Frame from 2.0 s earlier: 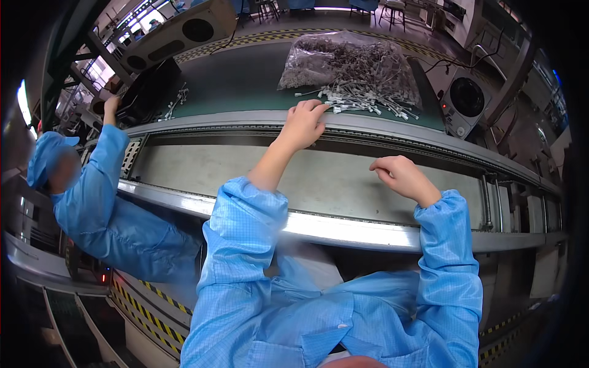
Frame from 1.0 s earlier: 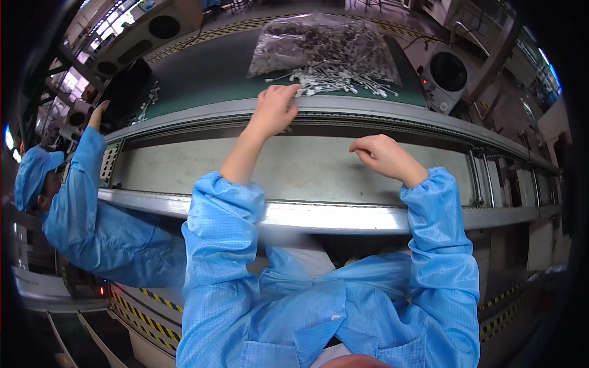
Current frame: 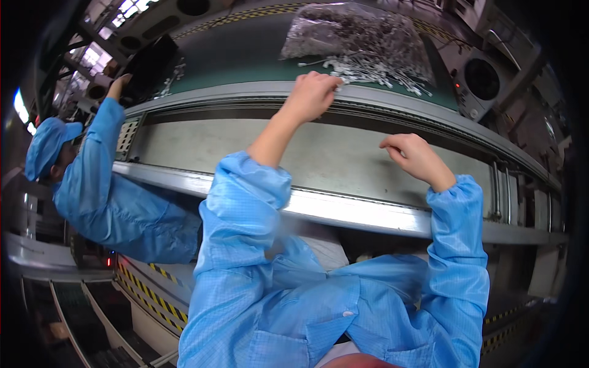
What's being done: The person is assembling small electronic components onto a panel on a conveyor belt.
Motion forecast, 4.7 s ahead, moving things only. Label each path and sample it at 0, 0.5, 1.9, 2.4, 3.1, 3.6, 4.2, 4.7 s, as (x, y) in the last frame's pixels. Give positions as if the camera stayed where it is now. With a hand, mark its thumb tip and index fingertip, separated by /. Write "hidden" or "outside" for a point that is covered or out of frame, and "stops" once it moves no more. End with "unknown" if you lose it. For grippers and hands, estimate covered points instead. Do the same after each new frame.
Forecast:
short grey wire with white connectors: hidden hidden hidden hidden hidden hidden (322, 63) (302, 67)
left hand: (330, 91)/(339, 82) (337, 97)/(341, 90) (323, 73)/(330, 67) (315, 68)/(319, 61) (316, 80)/(323, 77) (317, 79)/(323, 76) (311, 68)/(314, 61) (292, 59)/(289, 52)
right hand: (391, 150)/(384, 145) (390, 149)/(383, 146) (390, 150)/(381, 146) (390, 150)/(383, 146) (369, 88)/(370, 81) (370, 88)/(372, 86) (367, 86)/(365, 71) (383, 89)/(381, 76)

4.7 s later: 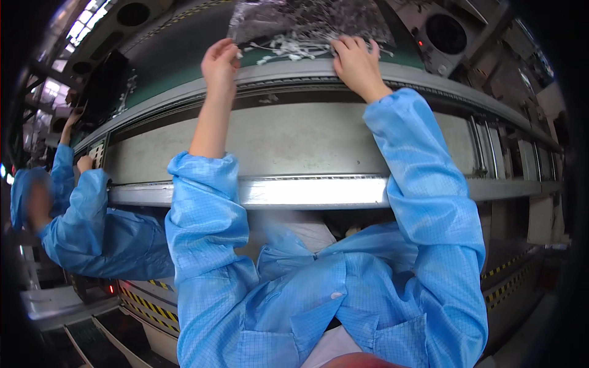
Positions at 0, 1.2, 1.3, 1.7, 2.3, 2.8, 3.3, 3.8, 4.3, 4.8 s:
short grey wire with white connectors: (247, 50) (246, 50) (253, 47) (255, 44) (276, 66) (296, 68) (295, 62) (291, 48) (299, 45) (309, 39)
short grey wire with white connectors: hidden hidden hidden hidden (316, 48) (343, 66) (359, 70) (349, 77) (339, 68) (334, 42)
left hand: (235, 45)/(230, 38) (241, 47)/(247, 32) (245, 43)/(253, 33) (261, 43)/(267, 34) (286, 54)/(295, 46) (308, 53)/(314, 51) (292, 37)/(295, 38) (289, 42)/(292, 43) (296, 39)/(293, 34) (304, 46)/(300, 40)
right hand: (337, 55)/(332, 42) (414, 133)/(409, 125) (387, 67)/(383, 62) (340, 54)/(342, 52) (346, 54)/(334, 32) (351, 54)/(335, 62) (359, 50)/(347, 49) (351, 56)/(342, 55) (358, 51)/(350, 50) (362, 48)/(349, 43)

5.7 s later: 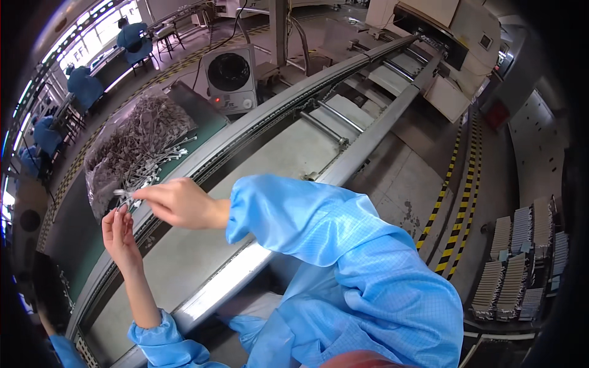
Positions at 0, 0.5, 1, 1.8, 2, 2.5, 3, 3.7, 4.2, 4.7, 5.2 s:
short grey wire with white connectors: (123, 199) (124, 187) (131, 193) (140, 198) (133, 187) (138, 193) (136, 191) (139, 194) (138, 190) (133, 191) (129, 192)
short grey wire with white connectors: (132, 194) (129, 185) (129, 180) (152, 182) (156, 183) (142, 180) (148, 191) (152, 195) (159, 202) (143, 188) (143, 174)
left hand: (114, 217)/(114, 210) (124, 209)/(122, 209) (142, 212)/(138, 214) (146, 210)/(141, 213) (142, 210)/(137, 211) (144, 211)/(139, 212) (144, 212)/(140, 213) (147, 212)/(143, 214) (146, 213)/(142, 214) (141, 212)/(137, 215) (136, 212)/(133, 216)
right hand: (155, 207)/(136, 193) (160, 195)/(141, 183) (157, 177)/(141, 168) (162, 170)/(155, 172) (164, 173)/(160, 174) (156, 171)/(164, 192) (157, 175)/(162, 192) (161, 188)/(163, 202) (164, 199)/(166, 209) (159, 188)/(152, 195) (162, 176)/(153, 178)

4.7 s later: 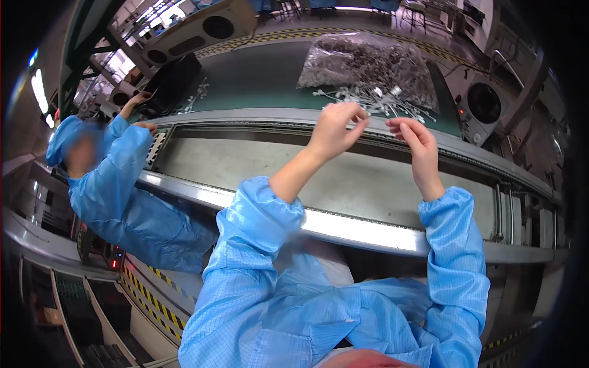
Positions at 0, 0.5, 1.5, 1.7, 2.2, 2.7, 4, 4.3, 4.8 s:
short grey wire with white connectors: (388, 110) (398, 103) (377, 121) (380, 120) (380, 120) (379, 121) (370, 121) (372, 121) (375, 120)
left hand: (365, 122)/(361, 120) (361, 117)/(355, 116) (354, 104)/(355, 104) (357, 105)/(358, 105) (361, 114)/(356, 109) (364, 115)/(360, 111) stops
right hand: (402, 125)/(389, 122) (412, 120)/(402, 114) (395, 128)/(388, 126) (393, 130)/(384, 125) (394, 129)/(384, 124) (388, 132)/(377, 127) (382, 142)/(376, 127) (382, 143)/(376, 127) (386, 138)/(382, 122)

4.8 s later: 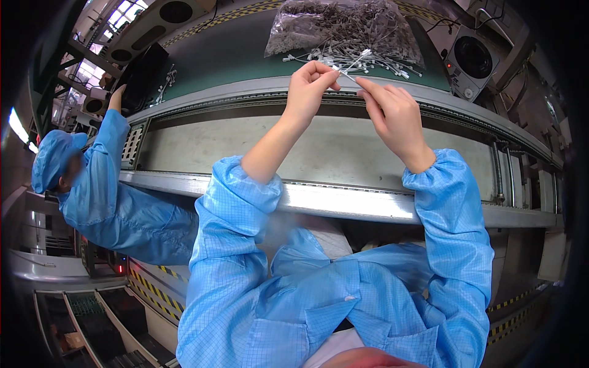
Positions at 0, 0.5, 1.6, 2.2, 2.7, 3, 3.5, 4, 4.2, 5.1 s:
short grey wire with white connectors: (349, 66) (349, 69) (361, 77) (349, 64) (337, 60) (316, 41) (334, 77) (351, 77) (361, 84) (366, 87)
short grey wire with white connectors: (351, 78) (349, 78) (358, 87) (357, 80) (358, 77) (414, 34) (368, 82) (369, 87) (368, 79) (372, 74)
left hand: (336, 72)/(334, 73) (337, 72)/(335, 74) (350, 85)/(349, 83) (339, 74)/(334, 73) (331, 68)/(327, 64) (308, 51)/(310, 52) (330, 75)/(334, 73) (342, 82)/(345, 78) (350, 91)/(354, 85) (350, 91)/(353, 85)
right hand: (366, 97)/(358, 80) (367, 96)/(357, 79) (368, 97)/(360, 81) (373, 88)/(358, 81) (378, 84)/(365, 82) (424, 58)/(415, 46) (381, 92)/(375, 80) (375, 95)/(368, 84) (376, 86)/(364, 83) (383, 80)/(370, 81)

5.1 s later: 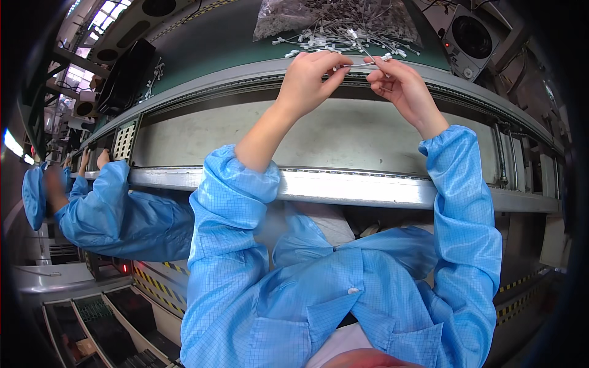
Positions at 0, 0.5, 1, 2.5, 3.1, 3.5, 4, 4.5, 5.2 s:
short grey wire with white connectors: (361, 65) (351, 60) (150, 89) (137, 138) (154, 159) (154, 159) (154, 159) (161, 158) (109, 115)
short grey wire with white connectors: (366, 52) (369, 52) (370, 50) (147, 77) (148, 95) (153, 98) (160, 90) (157, 89) (172, 95)
green carrier with circuit board panel: (124, 144) (124, 144) (168, 133) (166, 140) stops
left hand: (344, 70)/(347, 64) (348, 66)/(350, 58) (138, 94)/(142, 97) (140, 110)/(141, 111) (156, 118)/(158, 113) (168, 119)/(160, 114) (171, 119)/(168, 112) (170, 148)/(173, 145) (129, 101)/(131, 99)
right hand: (379, 58)/(365, 60) (378, 61)/(367, 59) (380, 51)/(376, 50) (146, 79)/(150, 75) (146, 99)/(151, 93) (151, 102)/(155, 96) (158, 94)/(162, 88) (160, 100)/(163, 96) (177, 110)/(179, 105)

